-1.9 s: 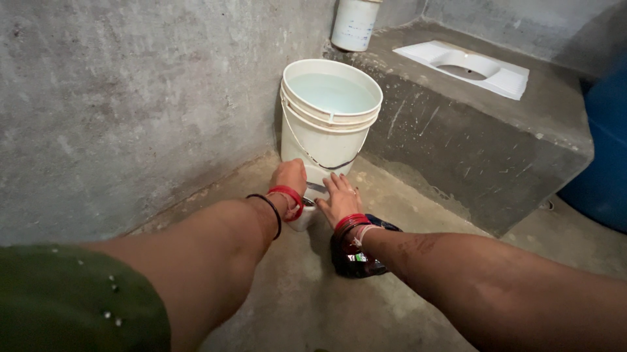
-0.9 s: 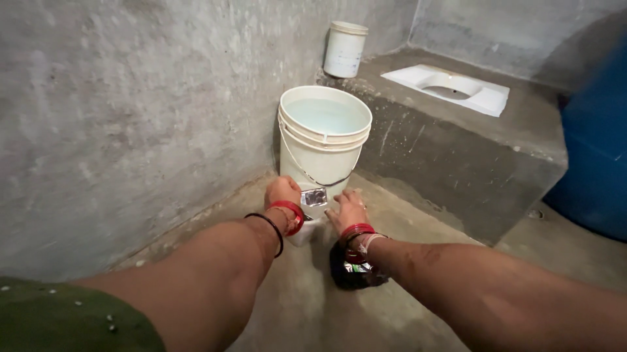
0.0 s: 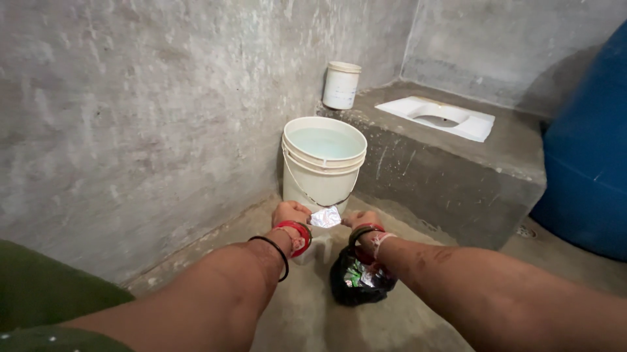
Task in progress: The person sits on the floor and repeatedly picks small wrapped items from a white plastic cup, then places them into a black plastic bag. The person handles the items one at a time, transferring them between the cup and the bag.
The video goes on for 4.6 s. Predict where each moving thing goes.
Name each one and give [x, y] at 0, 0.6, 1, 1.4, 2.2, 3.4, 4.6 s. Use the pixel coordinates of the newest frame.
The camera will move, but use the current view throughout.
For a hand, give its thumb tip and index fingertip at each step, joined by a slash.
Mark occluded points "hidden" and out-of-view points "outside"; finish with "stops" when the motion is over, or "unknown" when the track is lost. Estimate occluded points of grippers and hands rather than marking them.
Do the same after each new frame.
silver foil wrapper: [325, 217] [333, 220] [335, 228] [338, 235] [350, 247] [379, 254] [382, 262]
black plastic bag: [360, 279] [360, 279] [360, 279] [360, 279] [360, 279] [360, 279] [373, 273]
left hand: [306, 218]/[309, 215] [312, 219]/[314, 216] [314, 224]/[317, 221] [319, 231]/[321, 228] [327, 238]/[328, 235] [353, 249]/[352, 247] [356, 252]/[355, 253]
right hand: [342, 219]/[348, 224] [351, 222]/[363, 226] [354, 229]/[366, 229] [358, 233]/[368, 235] [366, 245]/[373, 248] [401, 259]/[403, 254] [390, 269]/[389, 263]

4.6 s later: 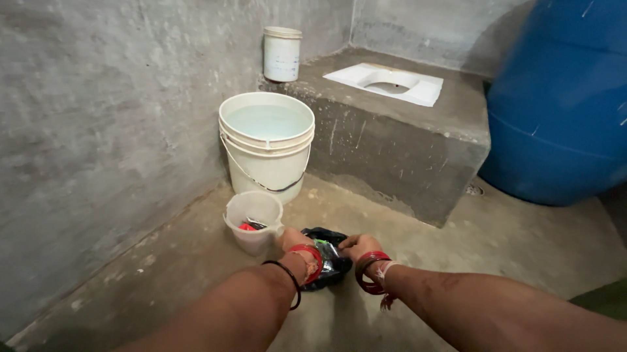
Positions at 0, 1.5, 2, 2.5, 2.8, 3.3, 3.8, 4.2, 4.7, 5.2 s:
left hand: [305, 240]/[304, 241] [317, 266]/[316, 259] [308, 245]/[308, 236] [302, 248]/[302, 250] [304, 236]/[303, 230] [300, 253]/[287, 239] [309, 258]/[307, 266] [299, 253]/[305, 258] [291, 249]/[294, 252] [296, 256]/[303, 250]
right hand: [342, 252]/[342, 246] [350, 247]/[351, 248] [350, 256]/[366, 246] [354, 257]/[359, 257] [353, 256]/[356, 257] [346, 253]/[349, 257] [350, 247]/[352, 255] [355, 284]/[356, 266] [358, 260]/[353, 245] [334, 262]/[331, 246]

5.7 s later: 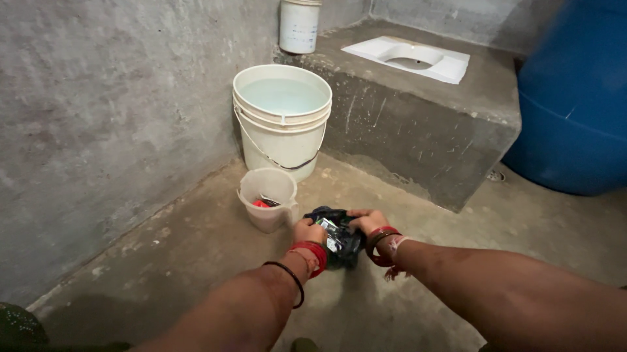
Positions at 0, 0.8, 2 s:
left hand: [321, 224]/[321, 219] [317, 209]/[321, 206] [321, 228]/[319, 217]
right hand: [352, 225]/[348, 214] [375, 220]/[364, 210] [361, 233]/[369, 224]

